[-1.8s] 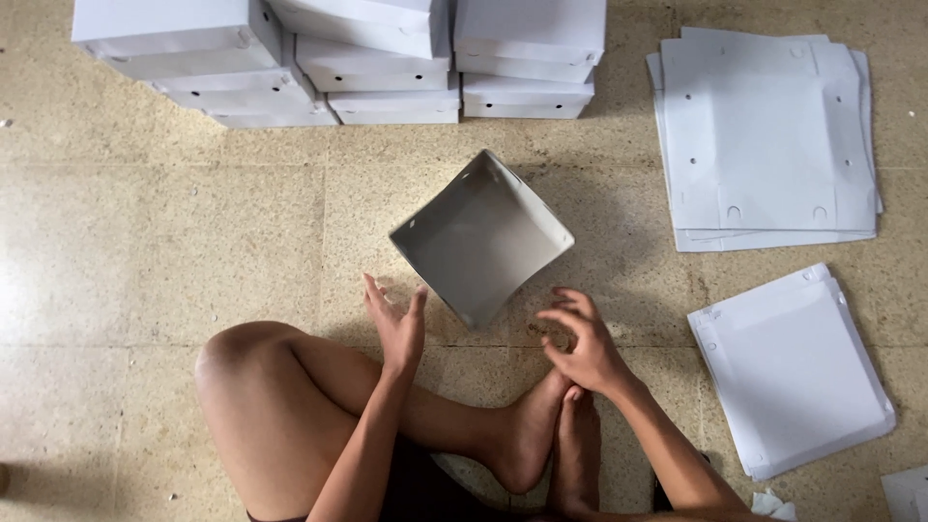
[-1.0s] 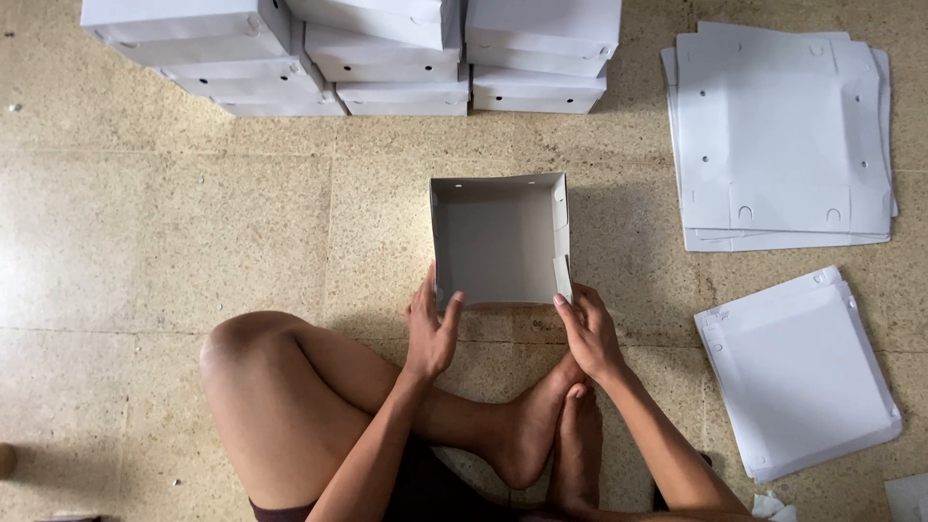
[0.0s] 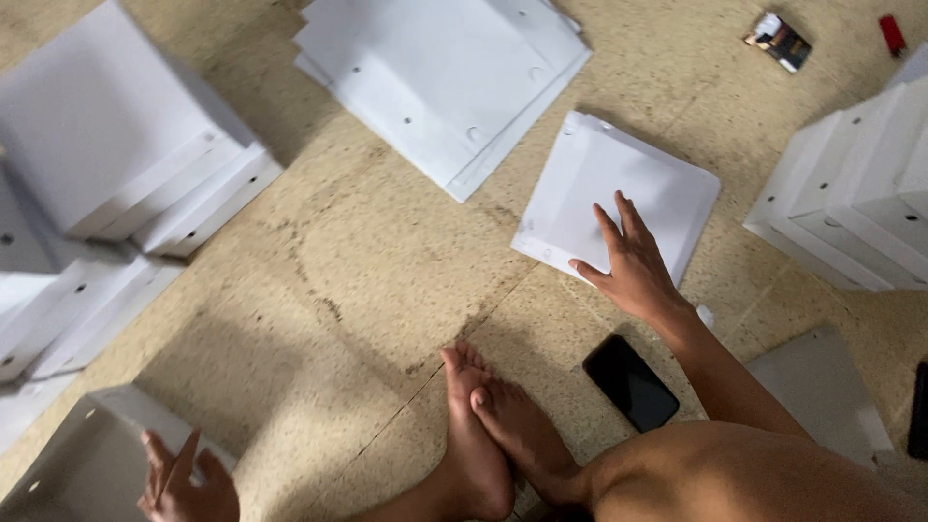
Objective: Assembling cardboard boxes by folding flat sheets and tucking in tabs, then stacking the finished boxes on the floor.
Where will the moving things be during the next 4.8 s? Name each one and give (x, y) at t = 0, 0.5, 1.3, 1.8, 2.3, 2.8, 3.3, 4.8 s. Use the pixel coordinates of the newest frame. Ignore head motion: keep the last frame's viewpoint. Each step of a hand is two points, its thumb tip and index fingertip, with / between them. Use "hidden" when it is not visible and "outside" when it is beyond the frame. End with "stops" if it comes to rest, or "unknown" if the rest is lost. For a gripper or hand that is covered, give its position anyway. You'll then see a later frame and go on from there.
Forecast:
deep open cardboard box: (116, 464) (88, 491) stops
shallow cardboard box lid: (616, 206) (611, 201) (625, 137) (382, 327) (352, 327) (330, 324) (329, 328) (354, 357)
left hand: (283, 411)/(238, 378) (530, 277)/(544, 239) (508, 275)/(438, 231) (325, 445)/(332, 433) (406, 430)/(403, 420) (379, 422)/(382, 410) (378, 413)/(372, 393) (399, 444)/(405, 429)
right hand: (573, 263)/(590, 211) (586, 275)/(593, 235) (699, 161)/(687, 192) (440, 336)/(439, 285) (397, 376)/(402, 380) (385, 415)/(375, 403) (399, 405)/(390, 376) (398, 389)/(403, 340)

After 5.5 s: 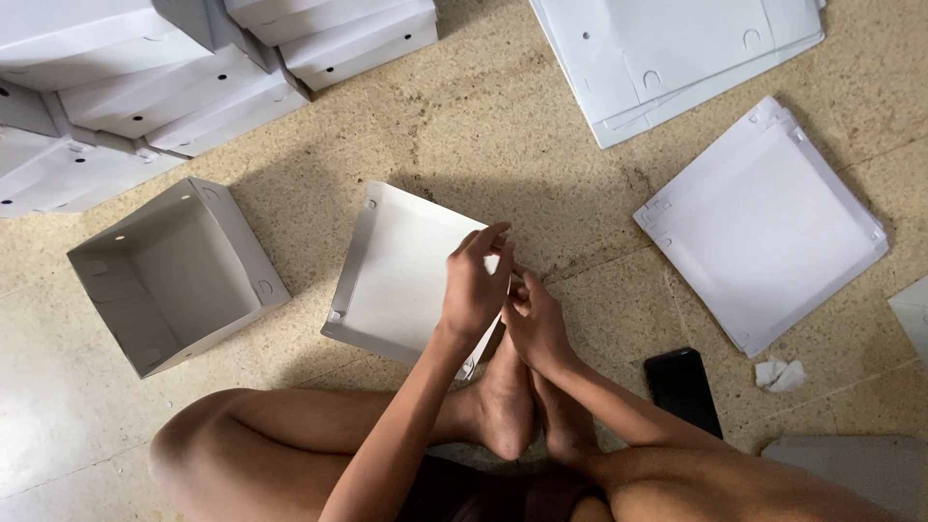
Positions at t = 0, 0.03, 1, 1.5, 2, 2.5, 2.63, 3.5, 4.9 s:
shallow cardboard box lid: (418, 280) (417, 279) (408, 304) (410, 306) (413, 303) (414, 302) (416, 303) (419, 305) (437, 213)
left hand: (508, 249)/(509, 232) (504, 252)/(503, 234) (485, 268)/(475, 256) (489, 275)/(490, 270) (487, 270)/(493, 263) (490, 265)/(494, 258) (494, 268)/(495, 260) (487, 269)/(494, 263) (387, 300)/(384, 298)
right hand: (498, 295)/(499, 274) (500, 294)/(503, 269) (498, 270)/(496, 267) (495, 270)/(494, 268) (497, 266)/(496, 264) (499, 272)/(501, 267) (500, 273)/(502, 270) (501, 274)/(505, 266) (513, 284)/(513, 277)

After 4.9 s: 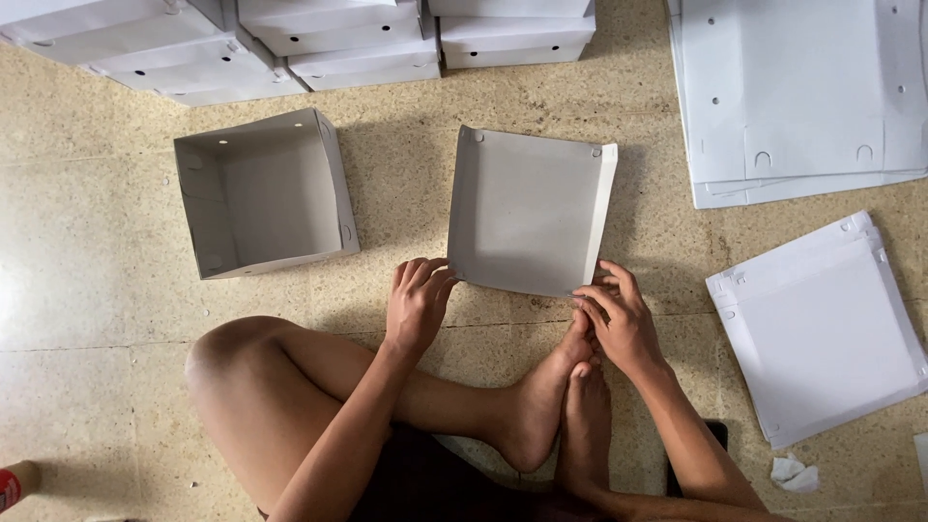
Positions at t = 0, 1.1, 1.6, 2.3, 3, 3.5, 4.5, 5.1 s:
shallow cardboard box lid: (529, 212) (523, 232) (534, 274) (535, 346) (532, 354) (533, 364) stops
left hand: (458, 279)/(455, 277) (442, 265)/(432, 241) (459, 289)/(446, 236) (465, 276)/(472, 244) (464, 273)/(471, 259) (472, 273)/(473, 266) (470, 289)/(479, 274) (470, 287)/(471, 272)
right hand: (578, 300)/(579, 293) (602, 302)/(619, 260) (620, 286)/(627, 240) (615, 289)/(611, 274) (607, 284)/(598, 273) (591, 294)/(586, 281) stops

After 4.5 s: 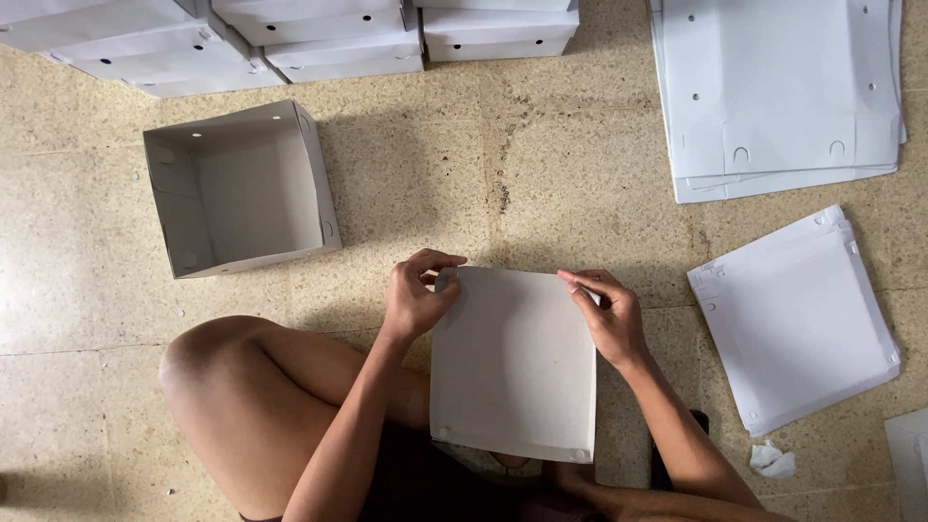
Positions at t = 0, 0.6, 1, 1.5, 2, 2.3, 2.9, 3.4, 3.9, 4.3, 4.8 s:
shallow cardboard box lid: (515, 362) (513, 361) (515, 359) (526, 370) (529, 368) (528, 371) (531, 373) (517, 367) stops
left hand: (453, 282)/(462, 267) (452, 279)/(453, 264) (454, 273)/(456, 257) (478, 279)/(473, 259) (476, 272)/(468, 255) (487, 278)/(487, 262) (485, 280)/(479, 254) (460, 262)/(485, 254) (452, 262)/(473, 253) (444, 258)/(465, 252) (437, 258)/(468, 261)
right hand: (570, 292)/(561, 275) (570, 290)/(562, 273) (571, 289)/(562, 273) (520, 282)/(511, 264) (495, 271)/(501, 280) (501, 268)/(496, 270) (627, 310)/(615, 293) (617, 270)/(585, 291) (619, 274)/(594, 277) (616, 276)/(582, 267) (611, 278)/(581, 276)

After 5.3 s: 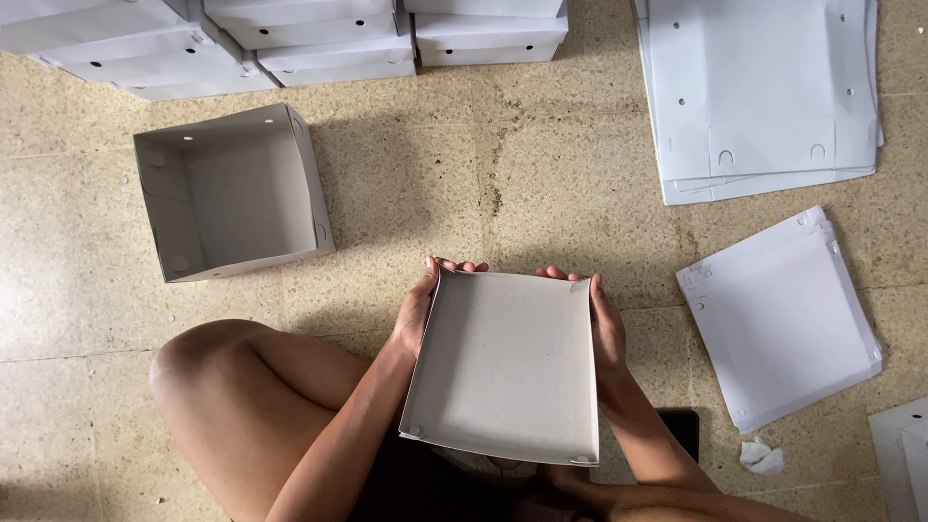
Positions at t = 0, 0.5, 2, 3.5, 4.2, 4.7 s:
shallow cardboard box lid: (505, 365) (463, 256) (423, 273) (479, 300) (469, 332) (473, 327)
left hand: (429, 258)/(449, 265) (515, 351)/(521, 293) (507, 330)/(502, 315) (508, 383)/(529, 372) (551, 288)/(550, 276) (546, 298)/(543, 288)
right hand: (601, 280)/(571, 279) (564, 292)/(555, 276) (511, 326)/(509, 327) (552, 295)/(549, 268) (547, 304)/(555, 280) (558, 291)/(559, 283)

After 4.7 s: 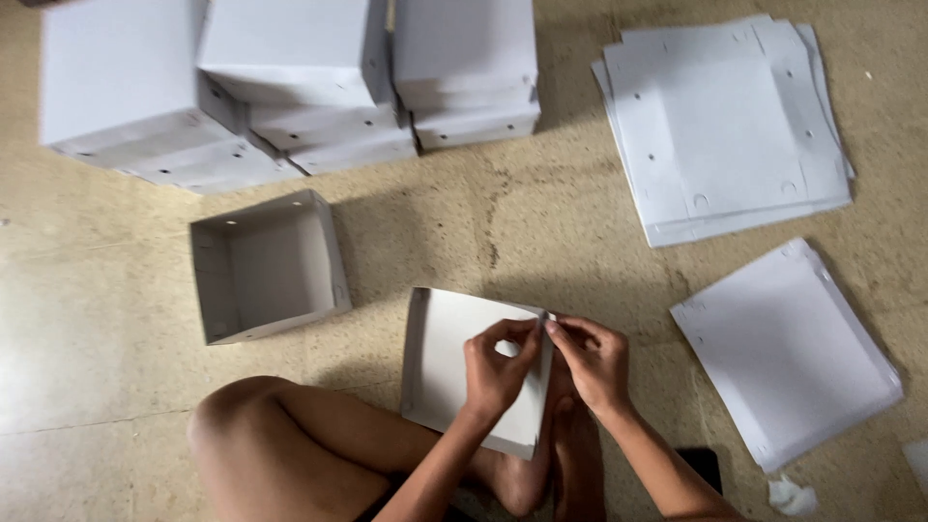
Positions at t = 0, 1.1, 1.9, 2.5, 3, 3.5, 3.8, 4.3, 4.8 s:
shallow cardboard box lid: (477, 370) (474, 375) (497, 270) (499, 271) (497, 272) (499, 264) (457, 257) (474, 250) (465, 261)
left hand: (539, 338)/(536, 329) (531, 324)/(536, 317) (532, 340)/(540, 329) (441, 342)/(457, 333) (452, 334)/(454, 322) (455, 325)/(447, 301) (407, 312)/(366, 298) (453, 334)/(418, 292) (445, 319)/(396, 295)
right hand: (551, 332)/(551, 325) (548, 335)/(547, 321) (565, 335)/(560, 332) (557, 338)/(555, 335) (550, 336)/(550, 324) (543, 330)/(550, 305) (556, 324)/(551, 320) (529, 321)/(542, 280) (527, 337)/(531, 316)

